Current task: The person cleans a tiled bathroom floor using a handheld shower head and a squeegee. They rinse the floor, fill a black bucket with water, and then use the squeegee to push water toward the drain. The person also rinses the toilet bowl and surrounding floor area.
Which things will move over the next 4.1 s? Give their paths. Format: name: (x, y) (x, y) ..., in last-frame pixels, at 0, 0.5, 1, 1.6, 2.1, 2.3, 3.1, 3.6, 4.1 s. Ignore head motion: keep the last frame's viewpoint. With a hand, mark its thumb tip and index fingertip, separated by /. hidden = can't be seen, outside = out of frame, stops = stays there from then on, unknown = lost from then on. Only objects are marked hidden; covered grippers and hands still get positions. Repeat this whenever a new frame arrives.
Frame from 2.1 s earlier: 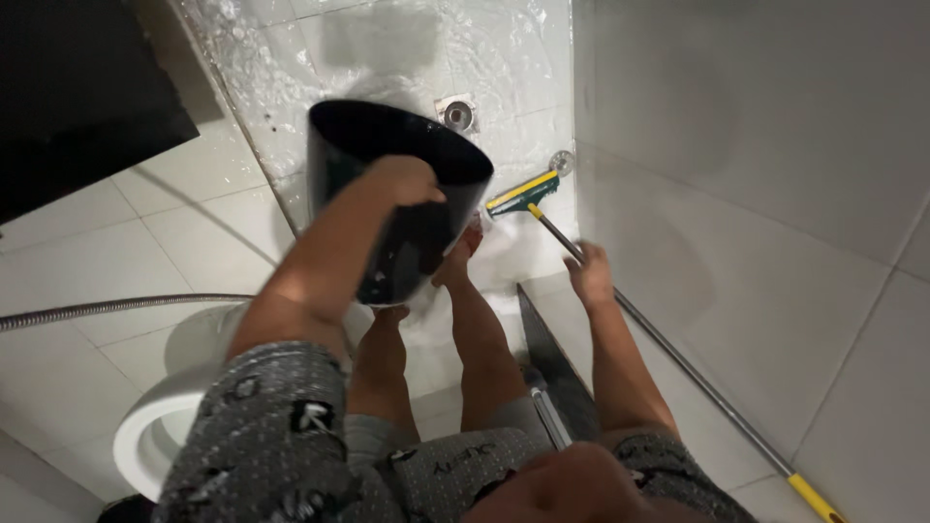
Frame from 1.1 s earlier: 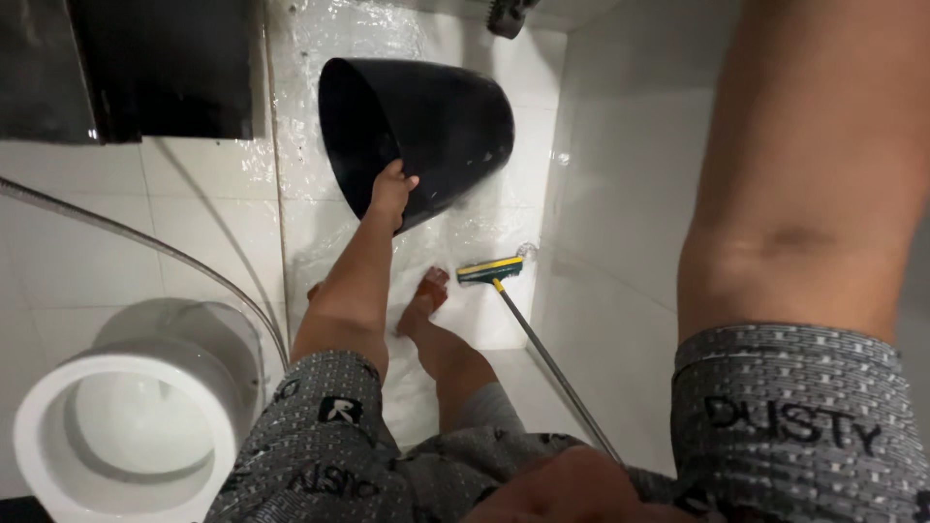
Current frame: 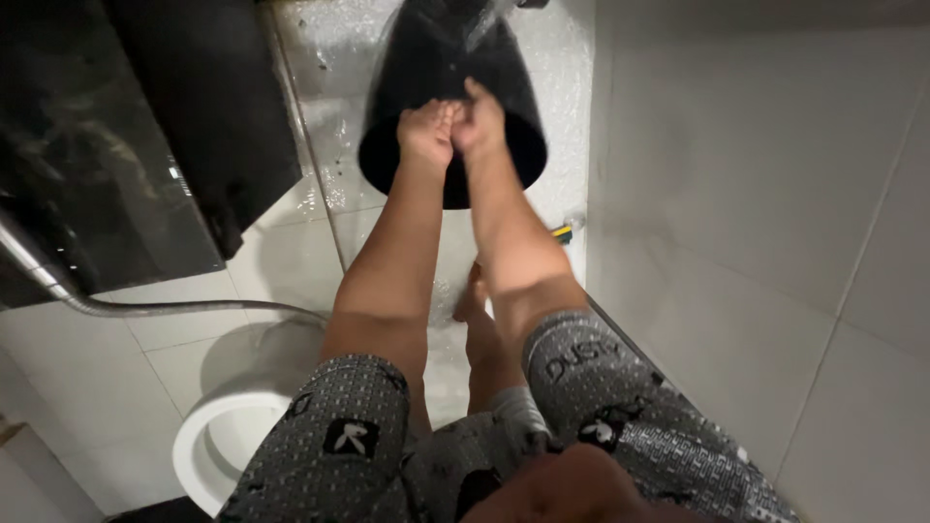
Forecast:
black plastic bucket: (452, 102) (467, 89) (457, 105) (464, 105) (549, 163) (561, 135) (639, 84) (601, 112) (594, 133)
left hand: (436, 96)/(438, 95) (413, 128)/(435, 152) (485, 148)/(457, 89) (533, 72)/(522, 28) (532, 7)/(521, 39) outside outside (449, 42)/(483, 64) outside
right hand: (465, 76)/(451, 80) (437, 76)/(444, 56) (444, 162)/(436, 153) (534, 182)/(533, 162) (612, 266)/(605, 247) (589, 218)/(578, 196) (686, 189)/(701, 152) (707, 257)/(684, 215) (653, 261)/(637, 231)

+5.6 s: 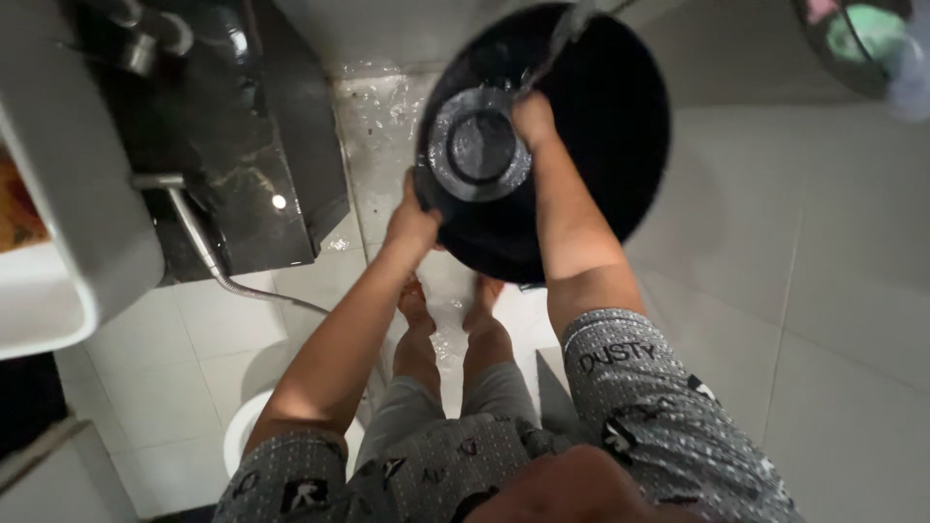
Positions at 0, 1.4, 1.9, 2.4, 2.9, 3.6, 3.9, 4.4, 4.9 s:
black plastic bucket: (543, 142) (511, 146) (463, 120) (435, 225) (433, 247) (481, 126) (492, 120) stops
handheld shower head with hose: (535, 57) (535, 57) (535, 57) (535, 57) (535, 57) (535, 57) (535, 57) (546, 64) (592, 90)
left hand: (434, 213)/(405, 165) (442, 207)/(410, 157) (402, 151)/(372, 134) (373, 303)/(393, 306) (386, 328)/(406, 329) (393, 354)/(368, 368) (378, 359)/(359, 354) (390, 359)/(384, 350) (374, 345)/(365, 332)
right hand: (515, 91)/(525, 91) (435, 162)/(431, 154) (475, 219)/(483, 208) (498, 179)/(495, 187) (480, 175)/(476, 185) (469, 210)/(463, 202) (481, 195)/(476, 182) outside (719, 37)/(710, 27)

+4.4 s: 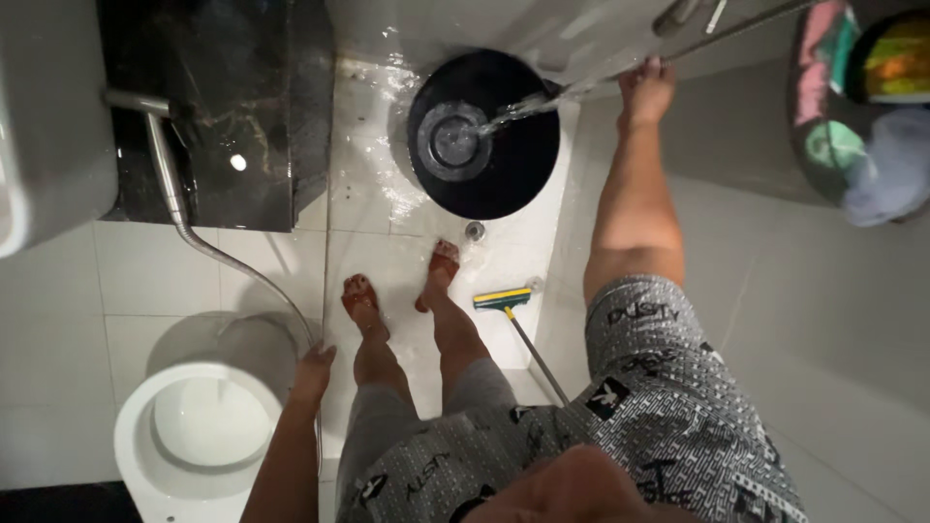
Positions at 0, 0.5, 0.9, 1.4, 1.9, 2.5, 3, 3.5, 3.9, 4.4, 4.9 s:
handheld shower head with hose: (555, 90) (600, 117) (503, 159) (526, 118) stops
chrome faucet lever: (716, 15) (716, 15) (716, 15) outside outside outside outside outside outside outside hidden
left hand: (335, 348)/(329, 337) (323, 329)/(314, 314) (267, 377)/(271, 357) (266, 444)/(258, 433) (291, 444)/(279, 431) (314, 409)/(299, 396) (322, 426)/(309, 414) (321, 420)/(306, 407) (322, 414)/(309, 402) (322, 412)/(310, 400) (286, 342)/(278, 323)
right hand: (659, 52)/(657, 46) (718, 105)/(711, 94) (642, 123)/(656, 118) outside outside outside outside outside outside outside (657, 372)/(667, 354)

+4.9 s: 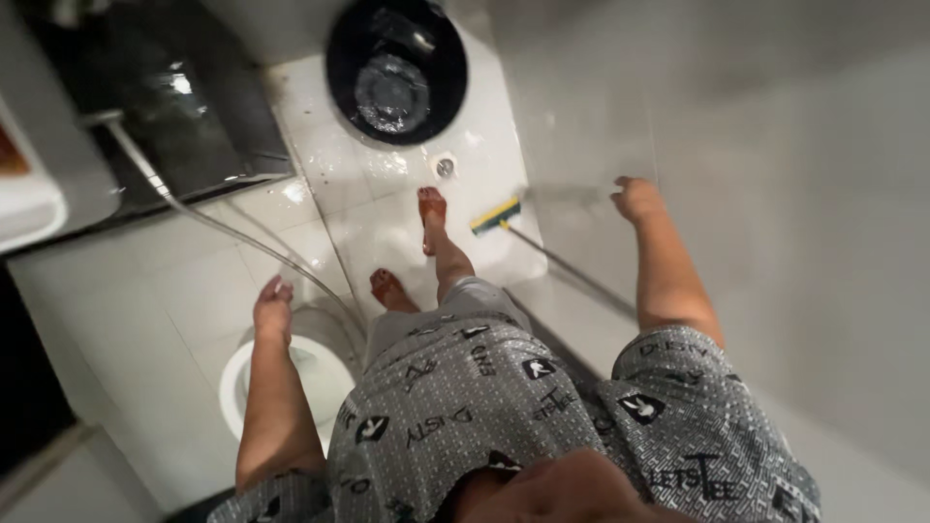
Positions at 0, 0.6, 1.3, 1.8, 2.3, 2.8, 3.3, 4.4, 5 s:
long-handled green and yellow squeegee: (589, 283) (599, 291) (586, 247) (520, 116) (522, 185) (512, 290) (498, 306) (477, 343) (489, 327)
left hand: (291, 281)/(283, 273) (363, 276)/(357, 264) (363, 279)/(352, 269) (370, 290)/(360, 278) (273, 247)/(256, 231) (293, 204)/(297, 183) (396, 210)/(405, 198) (344, 205)/(351, 195) (333, 214)/(340, 204)
right hand: (605, 195)/(611, 178) (630, 323)/(631, 310) (629, 296)/(628, 277) (541, 169)/(538, 151) (536, 247)/(536, 230) (501, 350)/(508, 333) (475, 351)/(480, 336) (469, 358)/(463, 364) (484, 305)/(485, 305)

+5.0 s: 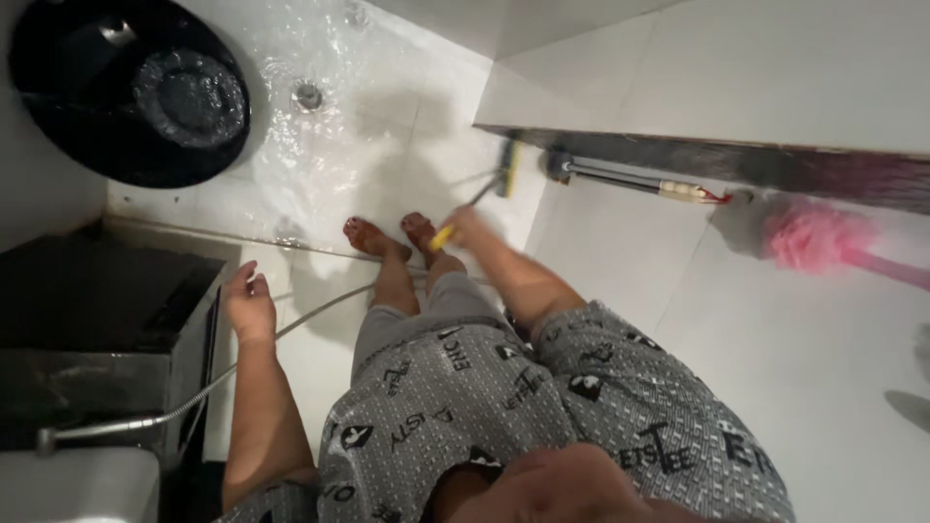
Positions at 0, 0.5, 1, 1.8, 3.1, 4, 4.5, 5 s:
long-handled green and yellow squeegee: (477, 199) (475, 173) (493, 181) (504, 198) (274, 193) (438, 219) (381, 200) (346, 273)
left hand: (261, 278)/(255, 265) (244, 283)/(236, 270) (263, 273)/(257, 261) (317, 231)/(314, 218) (328, 322)/(318, 317) (541, 294)/(536, 296) (545, 284)/(541, 285) (489, 315)/(482, 315)
right hand: (454, 186)/(455, 185) (487, 210)/(488, 204) (514, 226)/(509, 230) (479, 194)/(471, 194) (346, 182)/(318, 176) (419, 189)/(414, 180) (353, 144)/(357, 163) (368, 207)/(358, 221)

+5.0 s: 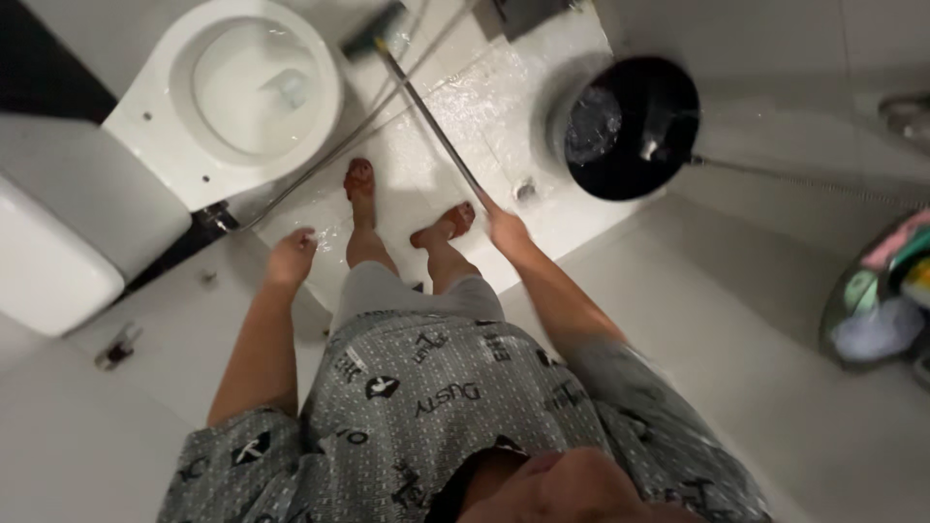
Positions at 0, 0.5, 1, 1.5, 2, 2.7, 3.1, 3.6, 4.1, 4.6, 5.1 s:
long-handled green and yellow squeegee: (448, 145) (492, 233) (513, 240) (499, 290) (551, 297) (523, 151) (480, 241) (496, 262) (524, 184) (541, 281) (612, 251)
left hand: (313, 240)/(310, 228) (270, 181)/(274, 171) (247, 159)/(249, 149) (287, 224)/(283, 214) (303, 246)/(298, 231) (267, 172)/(269, 163) (264, 158)/(265, 152) (288, 148)/(288, 143) (290, 166)/(287, 159) (309, 192)/(307, 185) (341, 235)/(337, 226)
right hand: (489, 215)/(480, 195) (510, 296)/(510, 283) (538, 285)/(541, 281) (530, 338)/(522, 318) (569, 338)/(565, 320) (505, 205)/(510, 197) (481, 306)/(485, 286) (511, 311)/(509, 293) (523, 247)/(526, 238) (529, 345)/(537, 335) (586, 285)/(583, 280)

